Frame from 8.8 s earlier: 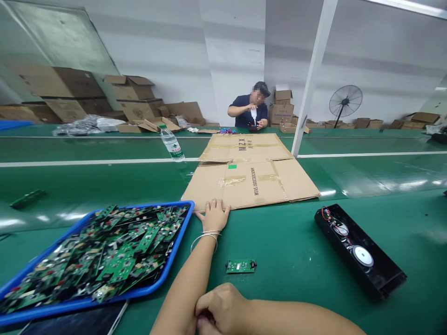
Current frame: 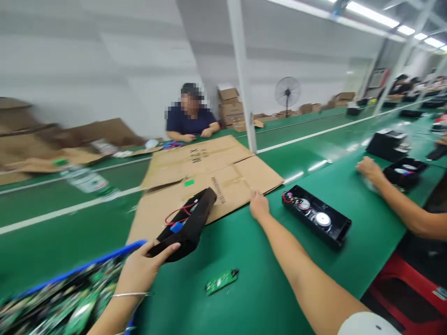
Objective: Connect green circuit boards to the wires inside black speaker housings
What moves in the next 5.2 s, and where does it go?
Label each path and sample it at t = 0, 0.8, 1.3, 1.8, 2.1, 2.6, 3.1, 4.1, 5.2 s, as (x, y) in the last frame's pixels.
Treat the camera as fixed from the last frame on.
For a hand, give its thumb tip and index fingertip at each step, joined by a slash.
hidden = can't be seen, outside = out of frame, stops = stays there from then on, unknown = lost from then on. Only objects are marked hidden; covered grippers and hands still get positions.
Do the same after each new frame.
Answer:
black speaker housing with wires: (186, 226) outside (257, 328) (248, 313) (237, 324) stops
small green circuit board: (221, 281) (221, 281) (223, 284) (150, 328) outside outside outside outside outside
left hand: (181, 245)/(162, 259) outside (213, 300)/(215, 280) outside outside outside outside outside outside
right hand: (254, 198)/(251, 192) (293, 280)/(280, 260) (287, 326)/(280, 302) outside outside outside outside outside outside

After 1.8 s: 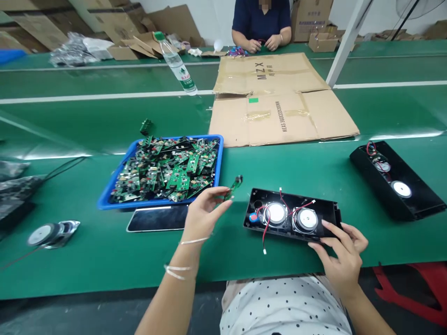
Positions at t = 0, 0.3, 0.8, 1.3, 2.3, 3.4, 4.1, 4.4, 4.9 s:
small green circuit board: (234, 187) (221, 222) (218, 230) (235, 236) (236, 233) (242, 237) (248, 240) (263, 234) (245, 240)
left hand: (231, 201)/(227, 190) (221, 234)/(222, 220) (218, 246)/(221, 223) (236, 258)/(237, 243) (234, 255)/(237, 230) (244, 257)/(245, 237) (239, 271)/(246, 232) (254, 277)/(254, 228) (253, 246)/(254, 233)
right hand: (314, 240)/(320, 245) (298, 245)/(290, 246) (267, 227)/(259, 230) (242, 236)/(251, 252) (247, 231)/(240, 231) (248, 234)/(244, 235) (256, 231)/(248, 234) (266, 223)/(254, 230) (288, 215)/(282, 208)

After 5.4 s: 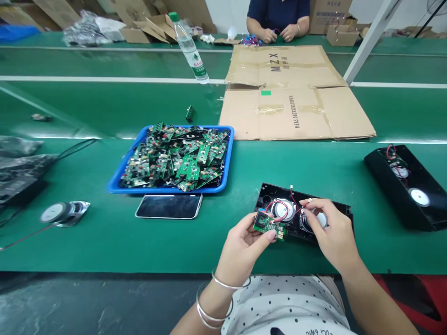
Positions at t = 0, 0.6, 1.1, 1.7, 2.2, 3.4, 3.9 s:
small green circuit board: (270, 225) (276, 221) (277, 222) (272, 217) (284, 216) (290, 221) (286, 223)
left hand: (277, 230)/(273, 220) (283, 226)/(282, 216) (280, 226)/(288, 218) (275, 221)/(275, 212) (290, 223)/(291, 212) (293, 228)/(301, 216) (289, 229)/(299, 217)
right hand: (309, 210)/(305, 208) (290, 223)/(288, 230) (288, 223)/(289, 216) (287, 217)/(287, 207) (302, 225)/(296, 228) (303, 225)/(301, 220) (299, 225)/(296, 216)

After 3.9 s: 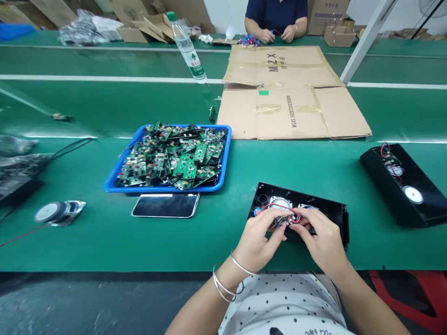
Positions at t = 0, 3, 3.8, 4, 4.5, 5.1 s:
small green circuit board: (212, 114) hidden (270, 142) (280, 182) (279, 185) (276, 184)

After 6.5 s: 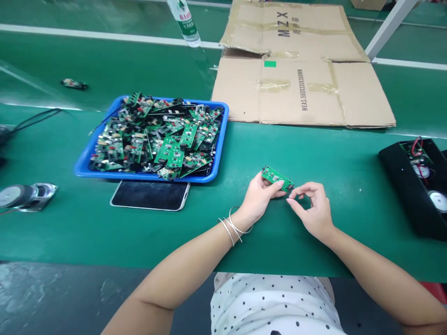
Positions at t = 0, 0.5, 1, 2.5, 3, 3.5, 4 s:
small green circuit board: (277, 180) (278, 178) (280, 179) (285, 187) (286, 189) (282, 220) (286, 191)
left hand: (286, 182)/(276, 178) (285, 181)/(277, 174) (286, 183)/(279, 175) (290, 188)/(286, 185) (291, 191)/(287, 188) (293, 210)/(297, 211) (291, 190)/(281, 186)
right hand: (290, 199)/(301, 191) (295, 195)/(307, 188) (298, 194)/(311, 187) (298, 200)/(308, 187) (296, 203)/(303, 194) (289, 215)/(289, 219) (300, 200)/(301, 196)

